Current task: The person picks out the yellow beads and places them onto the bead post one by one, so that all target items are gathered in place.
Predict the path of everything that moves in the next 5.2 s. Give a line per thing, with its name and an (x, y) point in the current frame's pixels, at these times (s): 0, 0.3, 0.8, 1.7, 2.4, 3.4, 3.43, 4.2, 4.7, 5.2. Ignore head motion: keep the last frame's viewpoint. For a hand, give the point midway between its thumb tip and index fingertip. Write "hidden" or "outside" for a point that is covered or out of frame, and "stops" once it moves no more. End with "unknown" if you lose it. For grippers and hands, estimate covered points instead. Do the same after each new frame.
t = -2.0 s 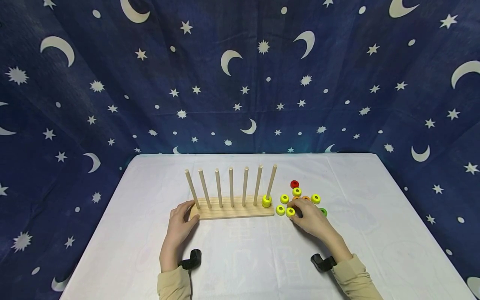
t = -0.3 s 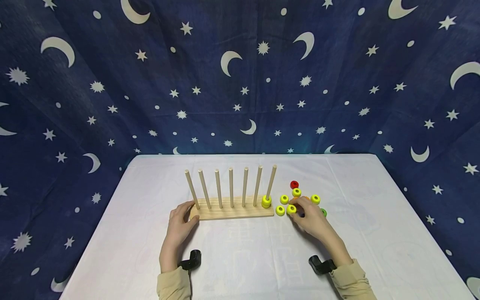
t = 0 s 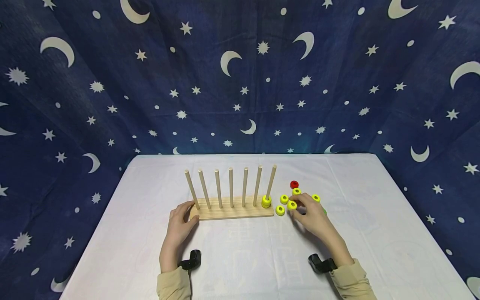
yellow bead: (292, 205) (292, 202) (293, 198) (291, 191) (290, 183) (284, 173) (284, 173) (278, 167) stops
right hand: (293, 207) (293, 204) (294, 199) (292, 192) (290, 185) (285, 174) (285, 174) (279, 167) stops

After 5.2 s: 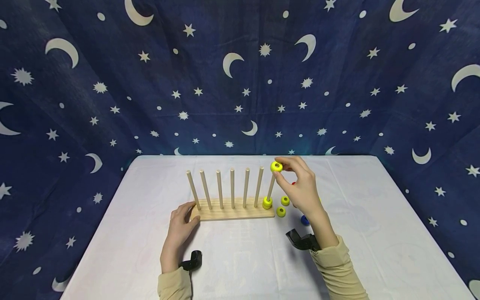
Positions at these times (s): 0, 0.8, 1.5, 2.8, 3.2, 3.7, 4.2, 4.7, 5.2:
yellow bead: (277, 167) (276, 169) (275, 173) (268, 198) stops
right hand: (277, 167) (277, 170) (276, 171) (282, 186) (283, 194) (285, 202) (284, 207) (282, 211) (281, 212)

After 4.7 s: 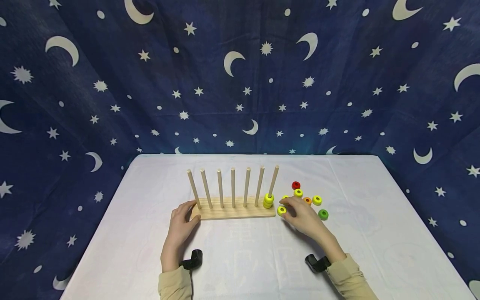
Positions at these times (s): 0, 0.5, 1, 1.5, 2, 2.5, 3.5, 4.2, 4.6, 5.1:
yellow bead: (281, 211) (282, 211) (281, 210) (282, 211) (282, 212) (283, 210) (285, 204) (285, 199) (285, 198) (285, 194)
right hand: (283, 210) (282, 211) (282, 212) (282, 212) (282, 213) (283, 212) (285, 206) (284, 201) (285, 199) (285, 196)

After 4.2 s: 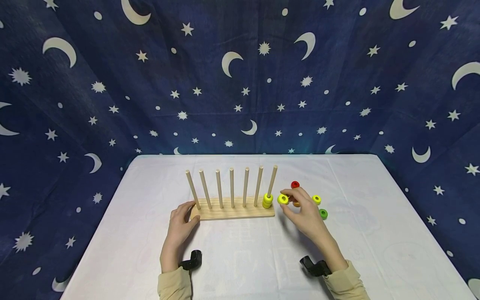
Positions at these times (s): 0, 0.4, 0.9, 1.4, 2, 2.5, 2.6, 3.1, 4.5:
yellow bead: (283, 199) (283, 197) (283, 194) (282, 190) (278, 183) (278, 178) (278, 177) (279, 170) (277, 167)
right hand: (283, 201) (284, 199) (283, 196) (282, 191) (279, 186) (278, 180) (278, 178) (279, 170) (277, 167)

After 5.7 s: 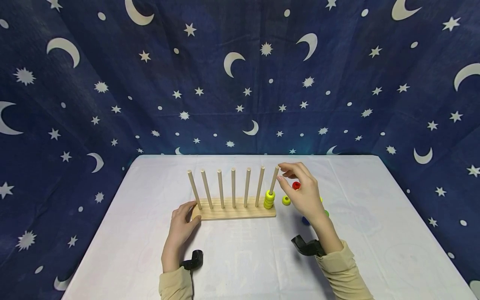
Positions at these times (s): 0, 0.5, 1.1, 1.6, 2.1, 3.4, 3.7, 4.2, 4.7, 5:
right hand: (281, 172) (286, 179) (289, 184) (288, 189) (286, 192) (286, 198) stops

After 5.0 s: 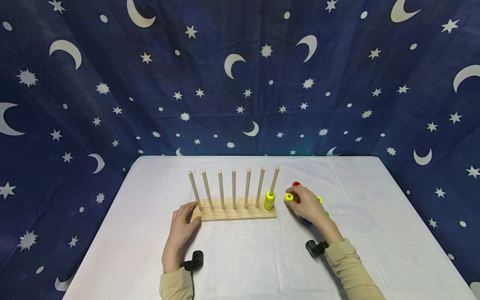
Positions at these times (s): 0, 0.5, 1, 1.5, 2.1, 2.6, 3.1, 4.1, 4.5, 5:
yellow bead: (289, 197) (290, 195) (292, 192) (292, 189) (292, 183) (291, 178) (291, 175) (283, 167) (281, 167) (279, 167)
right hand: (289, 198) (291, 196) (291, 193) (292, 188) (292, 184) (291, 179) (291, 176) (284, 168) (281, 168) (279, 168)

